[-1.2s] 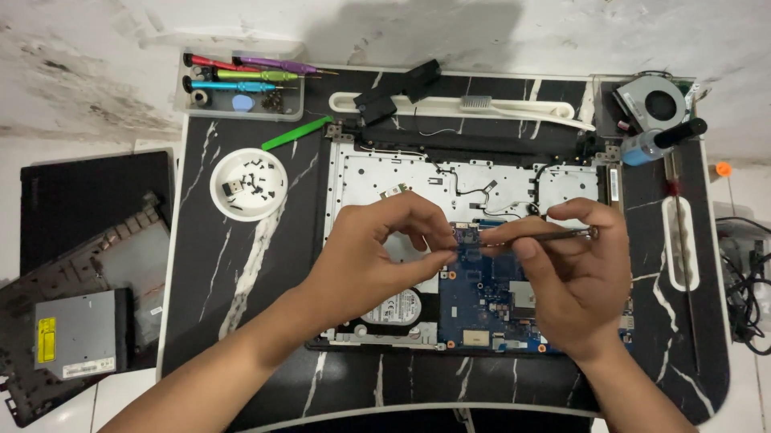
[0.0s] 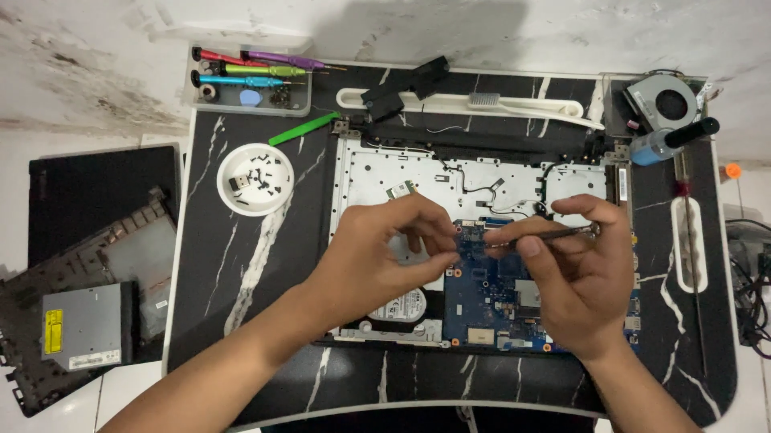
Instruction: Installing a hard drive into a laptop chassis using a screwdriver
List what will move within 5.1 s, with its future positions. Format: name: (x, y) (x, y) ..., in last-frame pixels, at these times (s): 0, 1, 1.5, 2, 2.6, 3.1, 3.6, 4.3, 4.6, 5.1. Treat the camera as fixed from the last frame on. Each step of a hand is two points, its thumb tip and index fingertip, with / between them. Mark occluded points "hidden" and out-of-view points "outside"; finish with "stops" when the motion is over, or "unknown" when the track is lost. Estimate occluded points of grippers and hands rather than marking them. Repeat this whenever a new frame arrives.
silver precision screwdriver: (548, 235) (645, 211) (636, 209) (636, 208) (637, 209) (640, 210) (638, 209) (697, 191) stops
left hand: (451, 265)/(451, 232) (426, 261)/(439, 263) (439, 263)/(439, 261) (433, 263)/(442, 263) (433, 277)/(438, 281) (433, 279)/(432, 273) (429, 281)/(428, 275) (446, 288)/(446, 276) stops
right hand: (529, 242)/(558, 205) (634, 208)/(690, 188) (630, 208)/(684, 185) (627, 208)/(682, 183) (631, 207)/(685, 184) (633, 206)/(688, 184) (633, 205)/(686, 182) (688, 193)/(730, 159) (690, 190)/(667, 199) (683, 191)/(667, 204)

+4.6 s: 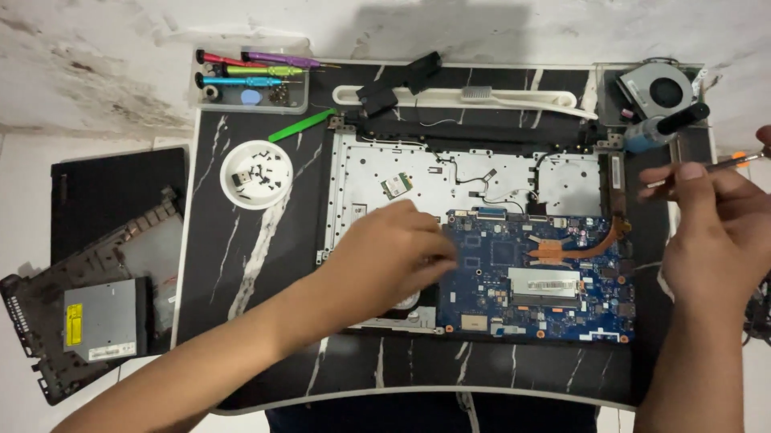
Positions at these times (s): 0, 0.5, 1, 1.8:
silver precision screwdriver: (704, 170) (698, 168) (696, 172) (688, 173)
right hand: (696, 170)/(673, 180) (689, 171)/(672, 186) (690, 170)/(683, 166) (678, 172)/(664, 200)

